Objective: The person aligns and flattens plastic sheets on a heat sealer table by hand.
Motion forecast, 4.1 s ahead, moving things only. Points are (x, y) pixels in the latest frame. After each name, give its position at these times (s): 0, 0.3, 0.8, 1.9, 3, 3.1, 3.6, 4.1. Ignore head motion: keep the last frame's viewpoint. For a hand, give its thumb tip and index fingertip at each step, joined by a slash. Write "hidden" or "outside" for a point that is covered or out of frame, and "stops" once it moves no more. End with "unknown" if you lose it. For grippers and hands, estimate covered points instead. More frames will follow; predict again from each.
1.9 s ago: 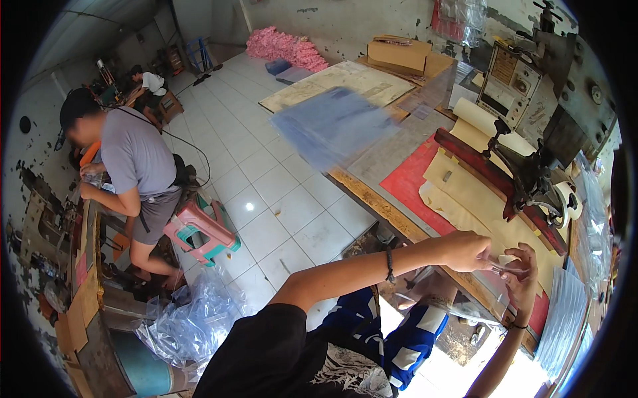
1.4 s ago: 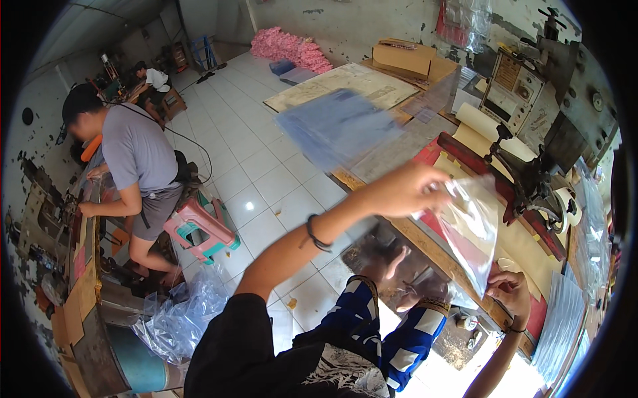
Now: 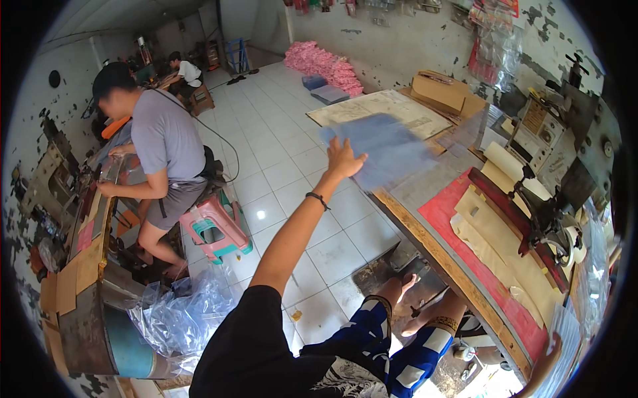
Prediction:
left hand: (358, 157)/(337, 136) (363, 156)/(343, 140) (363, 157)/(344, 141) (523, 334)/(537, 323) (534, 346)/(550, 329) unknown
right hand: (544, 333)/(550, 325) (541, 351)/(551, 345) (549, 346)/(558, 334) (546, 317)/(557, 305) (555, 319)/(560, 311) stops

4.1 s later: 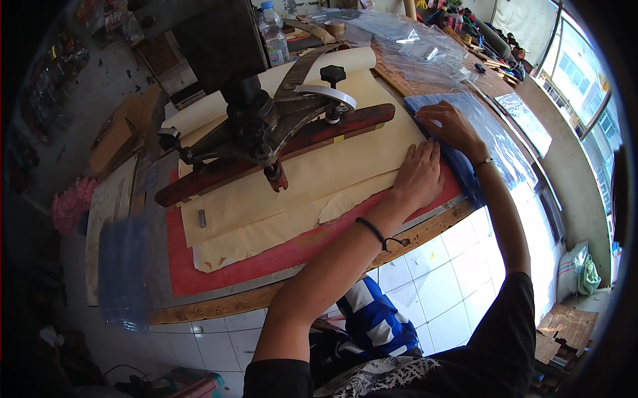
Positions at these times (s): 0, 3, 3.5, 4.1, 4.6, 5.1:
clear plastic sheet: hidden (351, 302) (309, 259) (312, 245) (307, 243) (299, 232)
right hand: (426, 122)/(421, 115) (394, 228)/(393, 204) (369, 198)/(371, 198) (358, 174)/(361, 180) (349, 164)/(351, 163) (326, 187)/(319, 160)

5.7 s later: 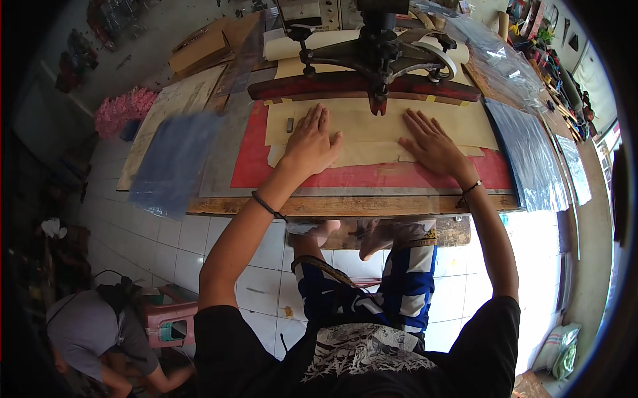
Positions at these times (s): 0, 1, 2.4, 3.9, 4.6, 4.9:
left hand: (338, 134)/(323, 109) (328, 127)/(307, 105) (320, 125)/(299, 106) (291, 137)/(291, 122) (294, 127)/(291, 116) (284, 146)/(282, 135)
right hand: (403, 142)/(407, 115) (414, 133)/(418, 111) (413, 125)/(412, 109) (421, 132)/(419, 125) (421, 128)/(418, 121) (438, 128)/(435, 128)

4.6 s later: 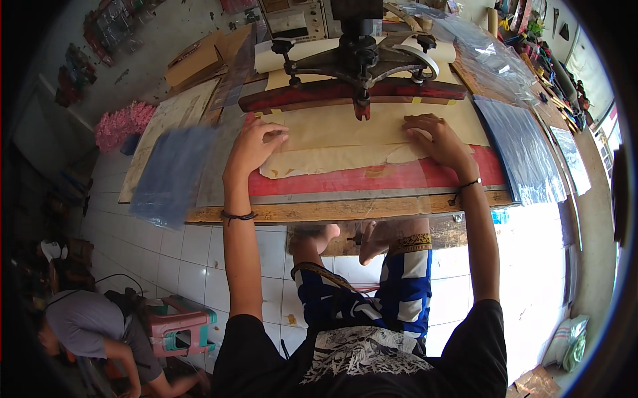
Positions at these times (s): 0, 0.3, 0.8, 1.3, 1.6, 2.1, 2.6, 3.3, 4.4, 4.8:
left hand: (286, 137)/(283, 127) (277, 157)/(274, 146) (281, 167)/(279, 151) (281, 167)/(280, 154) (278, 166)/(276, 155) (277, 165)/(275, 154) stops
right hand: (410, 132)/(407, 125) (427, 130)/(425, 130) (428, 125)/(426, 126) (442, 165)/(441, 161) stops

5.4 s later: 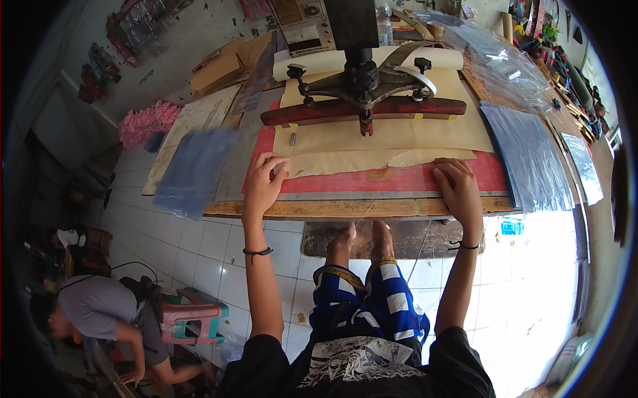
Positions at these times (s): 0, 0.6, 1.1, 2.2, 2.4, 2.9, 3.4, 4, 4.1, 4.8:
clear plastic sheet: (359, 175) (359, 172) (347, 178) (363, 183) (364, 186) (369, 186) (368, 189) stops
left hand: (285, 168)/(286, 159) (285, 166)/(285, 158) (300, 174)/(297, 157) (337, 181)/(334, 175) (342, 169)/(338, 153) (342, 162)/(339, 153) (337, 169)/(334, 159) (323, 169)/(311, 161) stops
right hand: (438, 172)/(438, 168) (438, 169)/(438, 165) (394, 164)/(397, 143) (410, 146)/(414, 126) (410, 154)/(412, 136) (405, 159)/(408, 146) (402, 164)/(402, 146) (401, 167)/(398, 142) (398, 165)/(396, 138) (410, 148)/(407, 150)

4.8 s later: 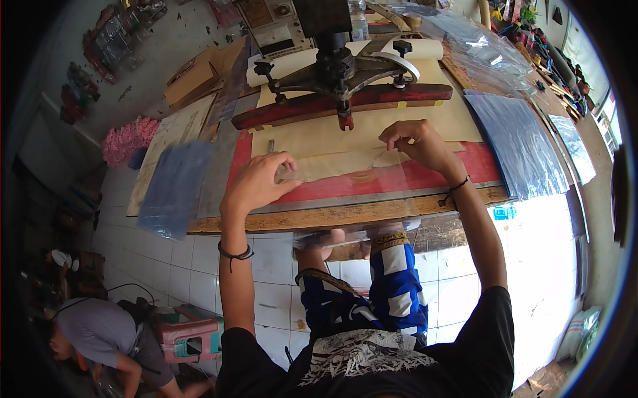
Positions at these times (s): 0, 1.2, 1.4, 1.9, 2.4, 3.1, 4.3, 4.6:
clear plastic sheet: (351, 194) (356, 199) (359, 197) (349, 188) (349, 189) (349, 188) (346, 173) (345, 172)
left hand: (300, 175)/(293, 168) (368, 154)/(365, 157) (333, 162)/(331, 166) (292, 153)/(289, 146) (339, 167)/(331, 142) (319, 175)/(306, 150) (302, 145)/(288, 128) (299, 143)/(285, 126)
right hand: (395, 144)/(393, 146) (387, 144)/(388, 150) (402, 129)/(400, 132) (405, 125)/(407, 131) (374, 164)/(366, 137) (396, 165)/(401, 136) (382, 134)/(387, 114) (385, 136)/(390, 117)

